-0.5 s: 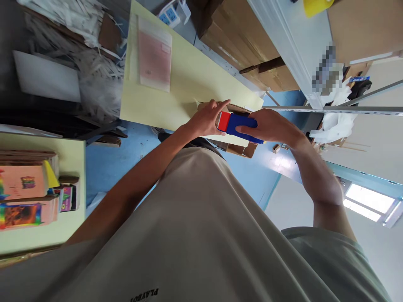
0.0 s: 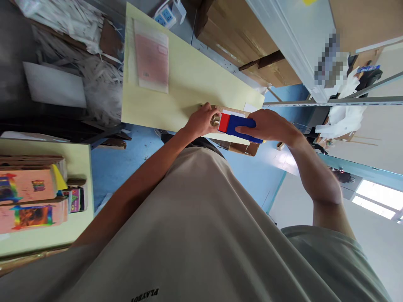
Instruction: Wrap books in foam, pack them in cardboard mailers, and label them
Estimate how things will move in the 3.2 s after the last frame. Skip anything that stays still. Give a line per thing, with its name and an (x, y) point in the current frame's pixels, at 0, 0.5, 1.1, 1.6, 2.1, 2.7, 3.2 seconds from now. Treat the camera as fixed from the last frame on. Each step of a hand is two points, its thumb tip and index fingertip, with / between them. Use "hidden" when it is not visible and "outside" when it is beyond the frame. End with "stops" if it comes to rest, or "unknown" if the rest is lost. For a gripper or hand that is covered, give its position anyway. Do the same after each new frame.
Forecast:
blue and orange tape dispenser: (239, 127) (224, 125) (241, 125) (236, 125) (236, 124) (242, 127) (245, 129)
left hand: (216, 126)/(218, 116) (217, 121)/(218, 114) (220, 128)/(215, 117) (210, 117)/(207, 118) (209, 112)/(206, 114) (204, 109)/(203, 112) (204, 110)/(202, 112)
right hand: (233, 130)/(247, 133) (220, 129)/(233, 128) (238, 128)/(247, 129) (236, 128)/(240, 127) (236, 127)/(236, 123) unknown

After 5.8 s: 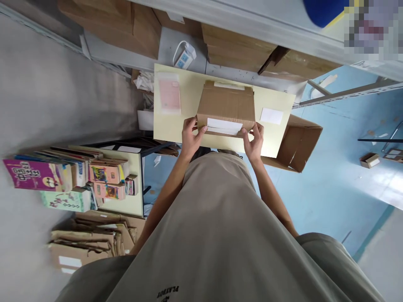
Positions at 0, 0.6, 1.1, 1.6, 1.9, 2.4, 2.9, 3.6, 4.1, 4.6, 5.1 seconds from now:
small cardboard mailer box: (226, 109) (225, 118) (225, 120) (226, 115) (225, 115) (226, 121) stops
pink book in white foam sleeve: (169, 94) (169, 94) (169, 94) (169, 94) (169, 94) (169, 94) (170, 92) (178, 93) (235, 111) (227, 126) (225, 120)
left hand: (206, 126)/(202, 117) (202, 108)/(206, 110) (207, 119)/(204, 116) (200, 112)/(194, 109) (201, 111)/(195, 109) (170, 102)/(167, 102) (169, 102)/(167, 97) (163, 99)/(168, 104) (211, 100)/(213, 100) (217, 120)/(226, 121) (199, 115)/(207, 110)

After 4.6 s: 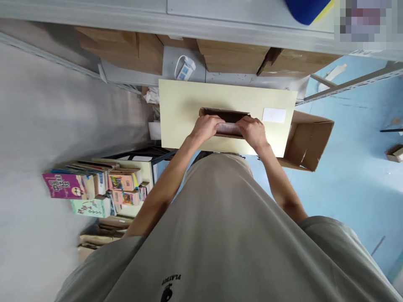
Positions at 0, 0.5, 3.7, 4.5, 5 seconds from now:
small cardboard mailer box: (225, 120) (226, 122) hidden (204, 110) (197, 115)
left hand: (218, 124)/(227, 124) (200, 121)/(207, 116) unknown
right hand: (241, 125)/(235, 126) (256, 121)/(249, 116) unknown

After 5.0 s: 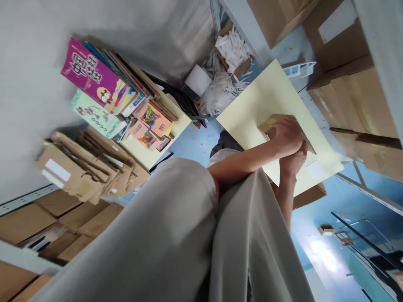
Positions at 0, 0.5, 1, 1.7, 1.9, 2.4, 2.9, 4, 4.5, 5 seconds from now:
small cardboard mailer box: (285, 134) (288, 138) (287, 143) (289, 152) (290, 152) (290, 150) (300, 156) (296, 149) stops
blue and orange tape dispenser: outside outside outside outside outside outside outside (322, 163) (294, 161) (285, 165)
left hand: (300, 134)/(304, 127) (293, 146)/(301, 113) (269, 144)/(283, 118) (274, 140)/(277, 139) (274, 139)/(277, 138) (276, 136)/(277, 136) (288, 137)/(296, 137) (316, 176)/(302, 167) (309, 153)/(298, 145) (299, 148)/(286, 147)
right hand: (284, 145)/(289, 132) (287, 151)/(305, 143) (275, 157)/(306, 147) (295, 162)/(293, 159) (297, 163)/(294, 160) (297, 160)/(294, 158) (313, 163)/(307, 161) (323, 173)/(311, 168) (293, 172)/(293, 169) (283, 172)/(289, 174)

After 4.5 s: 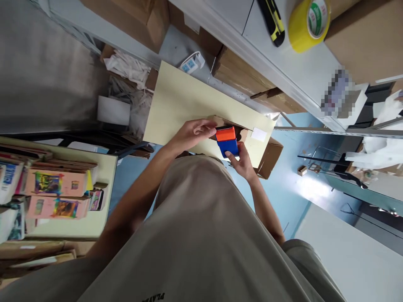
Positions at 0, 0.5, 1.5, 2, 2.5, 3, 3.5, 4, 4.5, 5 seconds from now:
small cardboard mailer box: (228, 128) (228, 128) (222, 130) (222, 130) (223, 131) (227, 130) (231, 133) (233, 139) (230, 138) (229, 138)
blue and orange tape dispenser: (227, 141) (221, 149) (236, 135) (235, 134) (236, 135) (233, 136) (238, 140) (242, 140) (234, 141) (257, 156)
left hand: (220, 131)/(216, 127) (213, 130)/(209, 134) (208, 122)/(205, 127) (207, 120)/(206, 129) (210, 128)/(206, 129) (230, 144)/(228, 121) (225, 141)/(225, 132) (219, 140)/(223, 130) (216, 128)/(215, 130) (213, 128)/(212, 128)
right hand: (225, 152)/(230, 148) (215, 158)/(227, 155) (226, 134)/(241, 139) (224, 135)/(237, 135) (226, 135)/(238, 135) (223, 136)/(235, 137) (228, 139)/(242, 138) (238, 142)/(247, 141) (235, 143)/(240, 140) (260, 157)/(263, 158)

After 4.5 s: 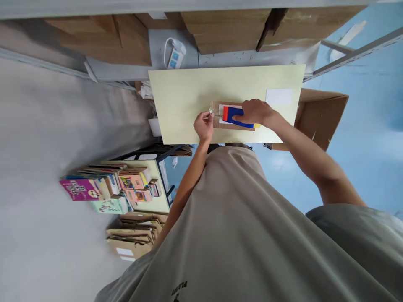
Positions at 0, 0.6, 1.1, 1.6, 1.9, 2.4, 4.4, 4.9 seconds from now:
small cardboard mailer box: (230, 116) (231, 116) (231, 115) (232, 113) (236, 116) (243, 122) (225, 110) (223, 109)
blue and orange tape dispenser: (238, 117) (282, 125) (276, 122) (271, 119) (277, 114) outside outside outside
left hand: (212, 110)/(212, 113) (209, 111)/(208, 112) (213, 108)/(207, 112) (211, 110)/(209, 111) (215, 108)/(210, 103) (297, 23)/outside (211, 129)/(207, 120) (209, 114)/(206, 108)
right hand: (230, 120)/(241, 114) (275, 127)/(285, 127) (269, 125)/(277, 122) (257, 126)/(266, 122) (276, 118)/(281, 121) outside (238, 125)/(245, 119) (265, 112)/(264, 113)

